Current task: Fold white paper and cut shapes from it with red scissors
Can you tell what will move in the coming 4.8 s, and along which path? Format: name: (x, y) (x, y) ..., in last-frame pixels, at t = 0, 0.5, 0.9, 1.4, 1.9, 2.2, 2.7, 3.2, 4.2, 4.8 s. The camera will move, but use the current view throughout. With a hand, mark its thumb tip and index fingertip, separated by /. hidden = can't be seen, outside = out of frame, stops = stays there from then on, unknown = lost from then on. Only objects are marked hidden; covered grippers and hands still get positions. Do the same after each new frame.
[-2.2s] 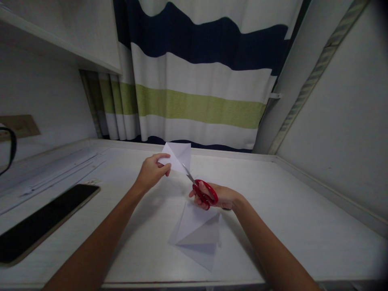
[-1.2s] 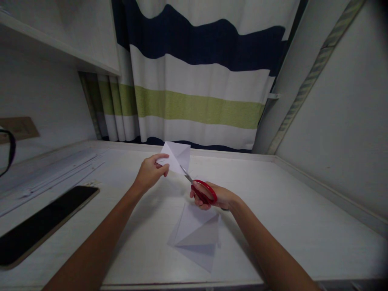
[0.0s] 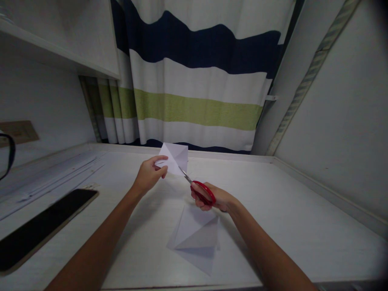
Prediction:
small creased white paper square: (175, 158) (174, 157) (171, 157) (180, 166) (187, 176) (187, 173) (199, 166) (189, 163) (173, 153) (172, 151)
red-handled scissors: (198, 188) (198, 188) (201, 189) (212, 170) (208, 174) (211, 172) (222, 171) (210, 174) (195, 186) (195, 187)
left hand: (168, 168)/(169, 159) (168, 168)/(169, 159) (165, 168)/(166, 158) (170, 173)/(169, 156) (176, 173)/(172, 156) (175, 168)/(169, 154) (190, 179)/(188, 181) (181, 170)/(182, 178) (168, 162)/(169, 168) (166, 161)/(168, 167)
right hand: (194, 185)/(195, 197) (193, 184)/(197, 198) (198, 184)/(197, 198) (202, 172)/(206, 173) (199, 179)/(204, 177) (200, 176)/(206, 175) (210, 169)/(215, 172) (201, 171)/(202, 176) (187, 189)/(190, 193) (190, 186)/(184, 192)

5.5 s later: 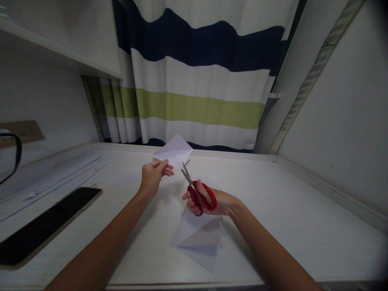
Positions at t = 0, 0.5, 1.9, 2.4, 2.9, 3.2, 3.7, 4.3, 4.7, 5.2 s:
right hand: (196, 179)/(184, 198) (198, 176)/(188, 198) (200, 175)/(184, 196) (199, 176)/(185, 197) (199, 177)/(187, 197) (198, 177)/(188, 197) stops

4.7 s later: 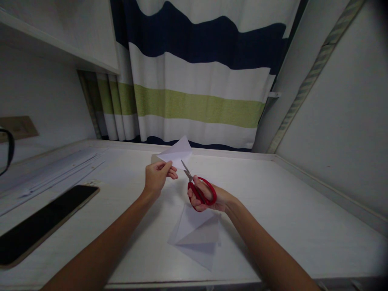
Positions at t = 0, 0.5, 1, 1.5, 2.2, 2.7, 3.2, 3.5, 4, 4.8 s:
small creased white paper square: (178, 153) (178, 152) (177, 153) (177, 153) (177, 153) (175, 154) (182, 161) (187, 165) (188, 160) (182, 153)
red-handled scissors: (196, 186) (197, 185) (196, 186) (195, 186) (195, 187) (194, 188) (216, 169) (213, 170) (214, 169) (202, 177)
right hand: (195, 177)/(191, 196) (195, 176)/(189, 195) (195, 176)/(190, 196) (195, 175)/(189, 196) (195, 175)/(187, 196) (194, 178)/(188, 199) (205, 169)/(207, 169) (204, 171)/(208, 173) (202, 174)/(208, 173) (195, 174)/(195, 181)

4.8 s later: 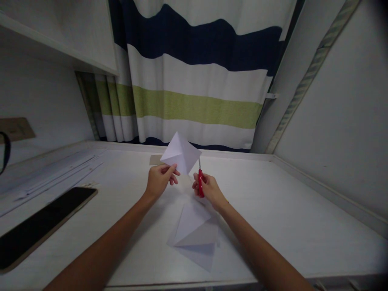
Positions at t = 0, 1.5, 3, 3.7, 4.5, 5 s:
small creased white paper square: (181, 154) (170, 152) (173, 157) stops
red-handled scissors: (201, 178) (200, 177) (191, 191) stops
left hand: (178, 166)/(179, 174) (166, 162)/(166, 172) (170, 164)/(171, 175) stops
right hand: (194, 175)/(194, 182) (190, 185)/(197, 176) (192, 180)/(180, 198) stops

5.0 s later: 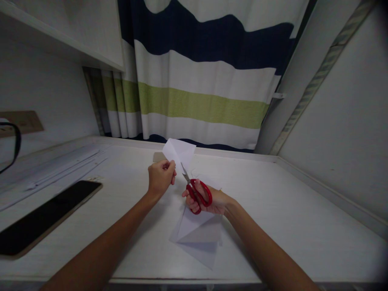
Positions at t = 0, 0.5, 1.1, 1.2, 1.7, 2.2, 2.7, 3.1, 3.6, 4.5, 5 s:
small creased white paper square: (179, 154) (180, 155) (180, 155) (180, 155) (180, 155) (180, 154) (171, 150) (179, 169) (182, 171) (177, 165) (178, 177)
red-handled scissors: (195, 189) (194, 189) (195, 189) (195, 189) (195, 187) (196, 186) (209, 185) (232, 180) (232, 182) (239, 186) (239, 186)
larger diagonally folded white paper: (199, 226) (199, 226) (199, 226) (199, 226) (199, 226) (199, 226) (199, 226) (199, 226) (199, 226) (202, 182) (210, 182)
yellow and black utility knife: hidden hidden hidden hidden hidden hidden (226, 201) (226, 201) (226, 201) (227, 201) (225, 189)
left hand: (175, 162)/(175, 174) (175, 163)/(175, 174) (175, 163)/(175, 175) (175, 162)/(175, 175) (176, 162)/(175, 174) (176, 162)/(175, 174) (166, 158)/(165, 166) (172, 165)/(171, 165) (174, 169)/(176, 159) (175, 169)/(176, 169) (174, 173)/(174, 177)
right hand: (194, 180)/(184, 196) (193, 179)/(184, 195) (193, 180)/(185, 198) (194, 180)/(185, 198) (193, 180)/(189, 197) (194, 179)/(190, 197) (204, 183)/(209, 192) (231, 180)/(235, 178) (231, 179)/(233, 177) (213, 186)/(207, 178) (198, 196)/(193, 188)

